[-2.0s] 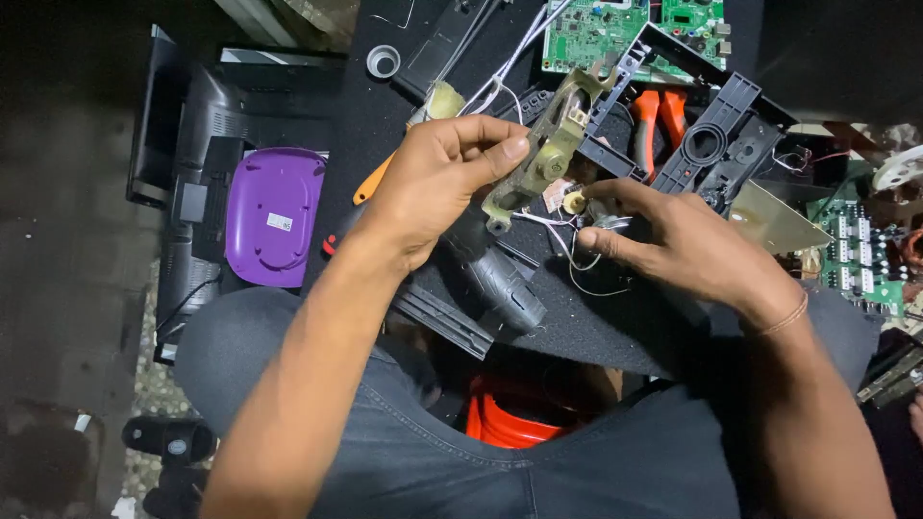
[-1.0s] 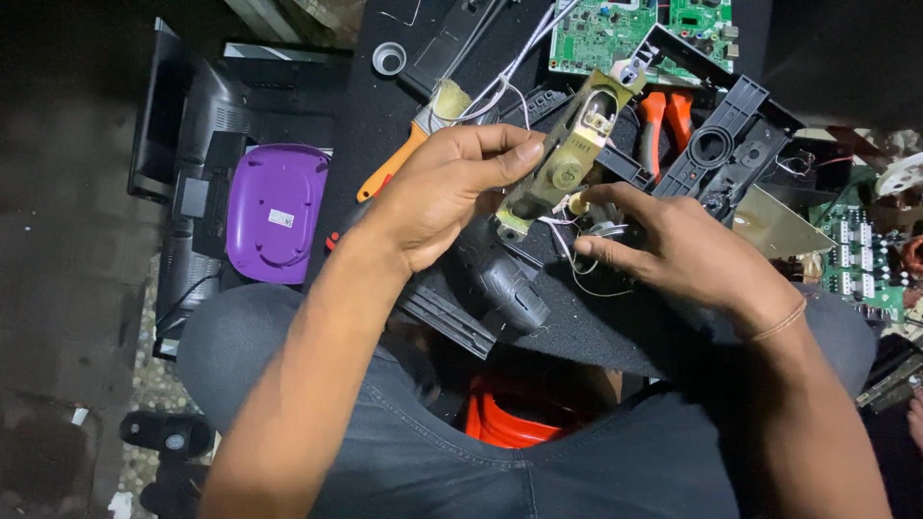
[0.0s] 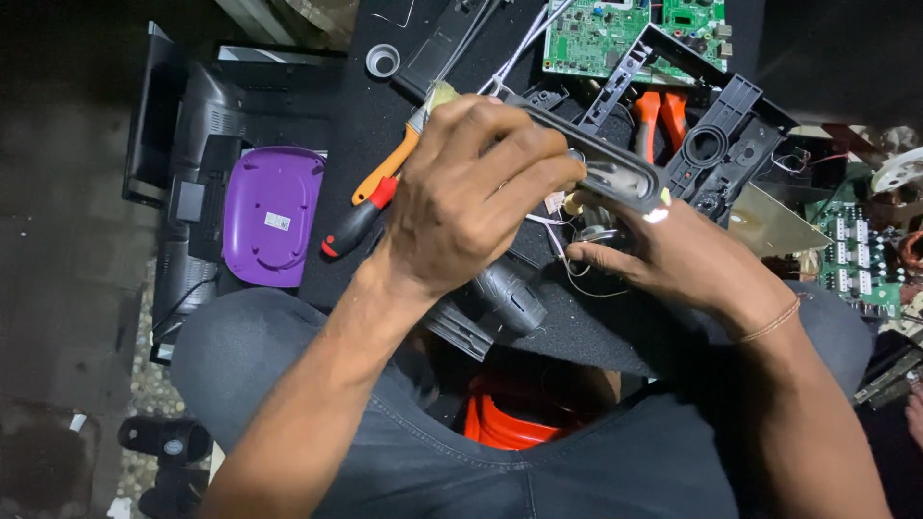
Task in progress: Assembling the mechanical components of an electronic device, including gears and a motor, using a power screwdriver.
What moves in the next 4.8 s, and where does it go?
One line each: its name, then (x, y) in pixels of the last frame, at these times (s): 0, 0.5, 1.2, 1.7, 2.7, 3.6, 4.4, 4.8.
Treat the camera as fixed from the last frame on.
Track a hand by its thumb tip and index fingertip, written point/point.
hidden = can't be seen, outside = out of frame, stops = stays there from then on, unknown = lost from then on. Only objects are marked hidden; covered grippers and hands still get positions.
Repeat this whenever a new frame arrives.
oblong metal speaker: (577, 153) (464, 70) (484, 60) (469, 73) stops
left hand: (564, 153)/(578, 160) (439, 83)/(434, 86) (466, 69)/(459, 72) (419, 39)/(414, 56) (405, 68)/(402, 64) (377, 103)/(376, 113) (372, 204)/(354, 195) (390, 193)/(380, 163)
right hand: (572, 261)/(570, 194) (575, 259)/(573, 200) (576, 264)/(578, 208) (593, 270)/(605, 205) (587, 350)/(601, 278) (568, 330)/(565, 273) (465, 322)/(491, 237) (478, 306)/(496, 230)

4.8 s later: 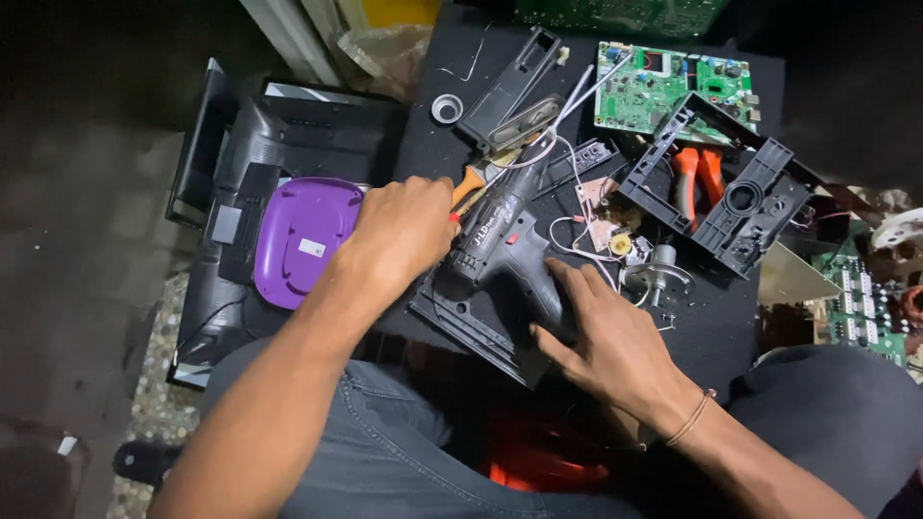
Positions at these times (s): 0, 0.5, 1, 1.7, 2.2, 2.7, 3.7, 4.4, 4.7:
small motor with round metal disc: (658, 275) (658, 275) (658, 275) (659, 277) (659, 278) (667, 279) (722, 257) (689, 294) (683, 292)
left hand: (450, 224)/(440, 197) (461, 205)/(457, 187) (530, 190)/(513, 187) (570, 209)/(557, 208) (598, 222)/(586, 202) (608, 210)/(590, 207) (611, 218)/(599, 223) (603, 240)/(616, 241) (600, 238)/(616, 238)
right hand: (532, 334)/(549, 264) (548, 321)/(553, 269) (667, 255)/(682, 232) (669, 300)/(672, 275) (666, 289)/(673, 260) (670, 278)/(673, 260) (731, 252)/(698, 252) (702, 275)/(689, 297) (696, 276)/(697, 302)

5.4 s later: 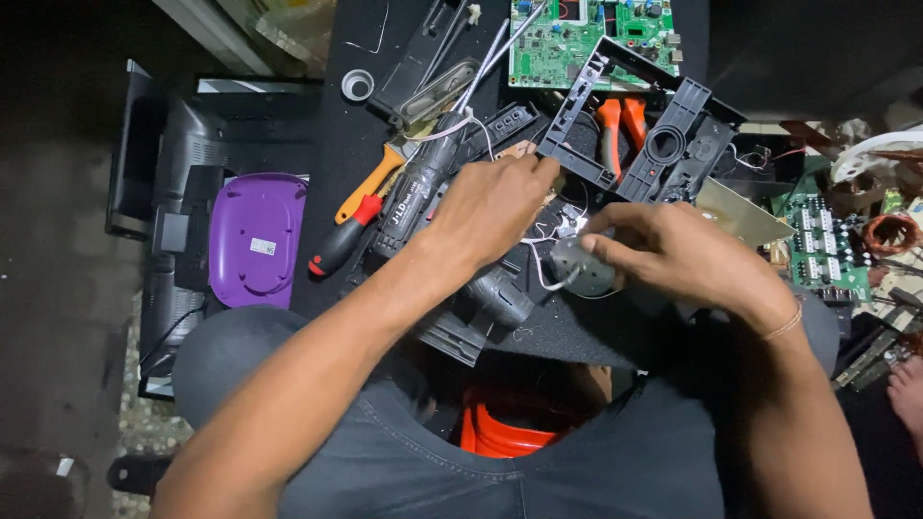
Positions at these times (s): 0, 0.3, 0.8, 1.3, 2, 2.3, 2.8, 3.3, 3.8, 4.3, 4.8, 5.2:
small motor with round metal disc: (584, 265) (588, 237) (572, 230) stops
yellow plastic pulley gear: (540, 190) (537, 185) (522, 141) (540, 159) (483, 133) (458, 122) (524, 189) (537, 203) hidden hidden hidden (533, 189)
left hand: (521, 189)/(538, 180) (547, 200)/(548, 178) (540, 146)/(541, 137) (543, 129)/(577, 166) (436, 51)/(437, 22) (501, 119)/(504, 117) (529, 208)/(549, 185) (542, 214)/(530, 199) (552, 189)/(531, 194) (550, 189)/(546, 207) (547, 197)/(540, 201) (510, 186)/(525, 187)
right hand: (585, 247)/(581, 247) (607, 216)/(605, 237) (589, 217)/(589, 226) (591, 217)/(591, 220) (640, 172)/(633, 170) (705, 125)/(690, 143) (716, 126)/(711, 139) (704, 141)/(700, 143) (597, 255)/(594, 189) (570, 275)/(571, 194) (691, 187)/(697, 165) (711, 157)/(742, 141)

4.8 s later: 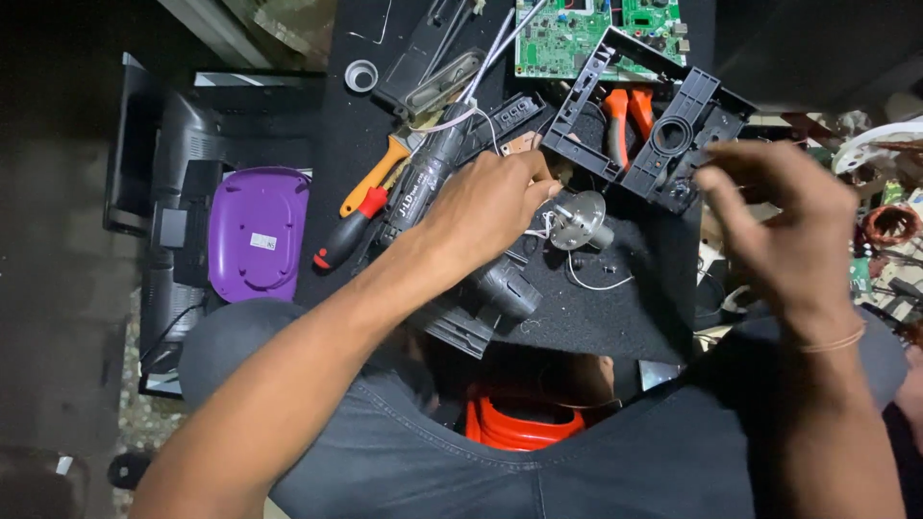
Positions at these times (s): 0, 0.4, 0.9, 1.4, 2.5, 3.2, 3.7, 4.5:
yellow plastic pulley gear: hidden (540, 181) (540, 153) (541, 112) (598, 143) (603, 161) (604, 161) (624, 152)
black plastic mechanism frame: (648, 118) (648, 118) (652, 118) (635, 60) (641, 59) (645, 67) (640, 71) (649, 70)
left hand: (555, 189)/(546, 193) (516, 178)/(531, 179) (498, 178)/(522, 179) (547, 120)/(549, 106) (593, 136)/(620, 132) (597, 145)/(611, 137) (599, 149)/(607, 140) (591, 141)/(608, 128)
right hand: (700, 177)/(706, 156) (718, 147)/(748, 132) (731, 108)/(732, 145) (694, 106)/(713, 154) (683, 130)/(685, 94) (669, 149)/(690, 102) (662, 154)/(682, 114) (692, 136)/(688, 114)

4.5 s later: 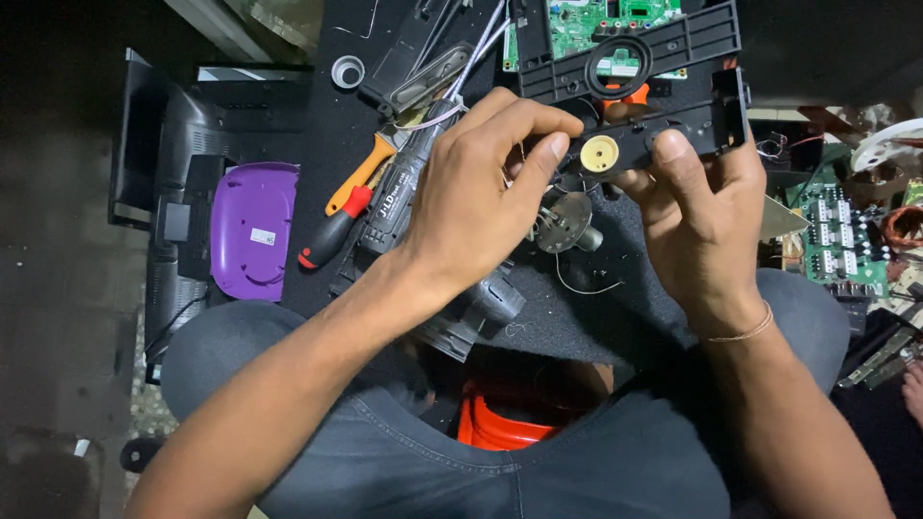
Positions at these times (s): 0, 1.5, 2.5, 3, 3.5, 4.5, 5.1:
small motor with round metal disc: (565, 222) (557, 167) (577, 140) (577, 140) hidden hidden hidden
yellow plastic pulley gear: (598, 153) (731, 91) (710, 109) (683, 114) (630, 144) (622, 153) (623, 152)
white plastic gear: hidden (567, 238) (606, 238) (612, 227) (569, 133) (603, 146) (599, 150)
black plastic mechanism frame: (625, 65) (762, 49) (738, 50) (713, 38) (645, 60) (632, 71) (632, 72)
left hand: (559, 143)/(577, 129) (571, 191)/(561, 169) (596, 236)/(598, 233) (617, 234)/(598, 224) (564, 145)/(584, 97) (593, 156)/(594, 169) (586, 157)/(603, 166)
right hand: (667, 138)/(667, 112) (810, 80)/(778, 87) (789, 93)/(744, 85) (755, 91)/(741, 125) (693, 121)/(688, 153) (684, 128)/(670, 150) (686, 127)/(658, 132)

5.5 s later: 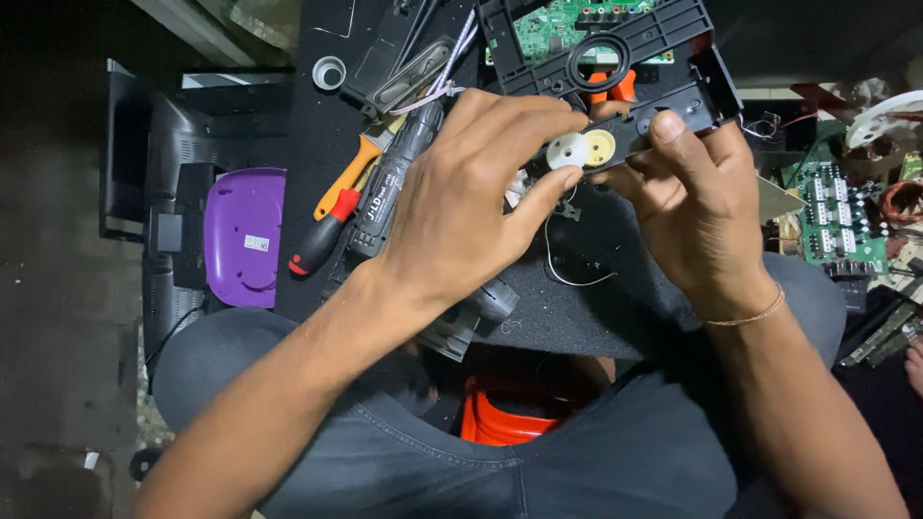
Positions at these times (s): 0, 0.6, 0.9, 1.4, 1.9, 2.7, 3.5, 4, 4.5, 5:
yellow plastic pulley gear: (597, 147) (587, 145) (583, 144) (596, 137) (603, 153) (608, 162) (589, 141) (595, 162) (600, 170) hidden
white plastic gear: (567, 153) (564, 152) (552, 146) (567, 137) (572, 157) (579, 171) (559, 142) (563, 156) (570, 162) (577, 186)
black plastic mechanism frame: (606, 63) (595, 68) (593, 68) (607, 62) (615, 62) (619, 75) (597, 65) (625, 101) (627, 101) (638, 103)
left hand: (573, 177)/(578, 121) (555, 173)/(574, 126) (536, 170)/(577, 107) (545, 141)/(507, 67) (563, 152)/(546, 106) (574, 161)/(553, 115) (547, 137)/(542, 109) (550, 144)/(568, 145) (560, 148)/(569, 148) (572, 168)/(574, 137)
right hand: (657, 121)/(611, 115) (644, 122)/(612, 132) (638, 124)/(610, 128) (647, 120)/(611, 127) (645, 141)/(638, 178) (594, 167)/(606, 111) (642, 131)/(602, 166) (621, 271)/(642, 286) (592, 233)/(657, 196) (588, 193)/(586, 188)

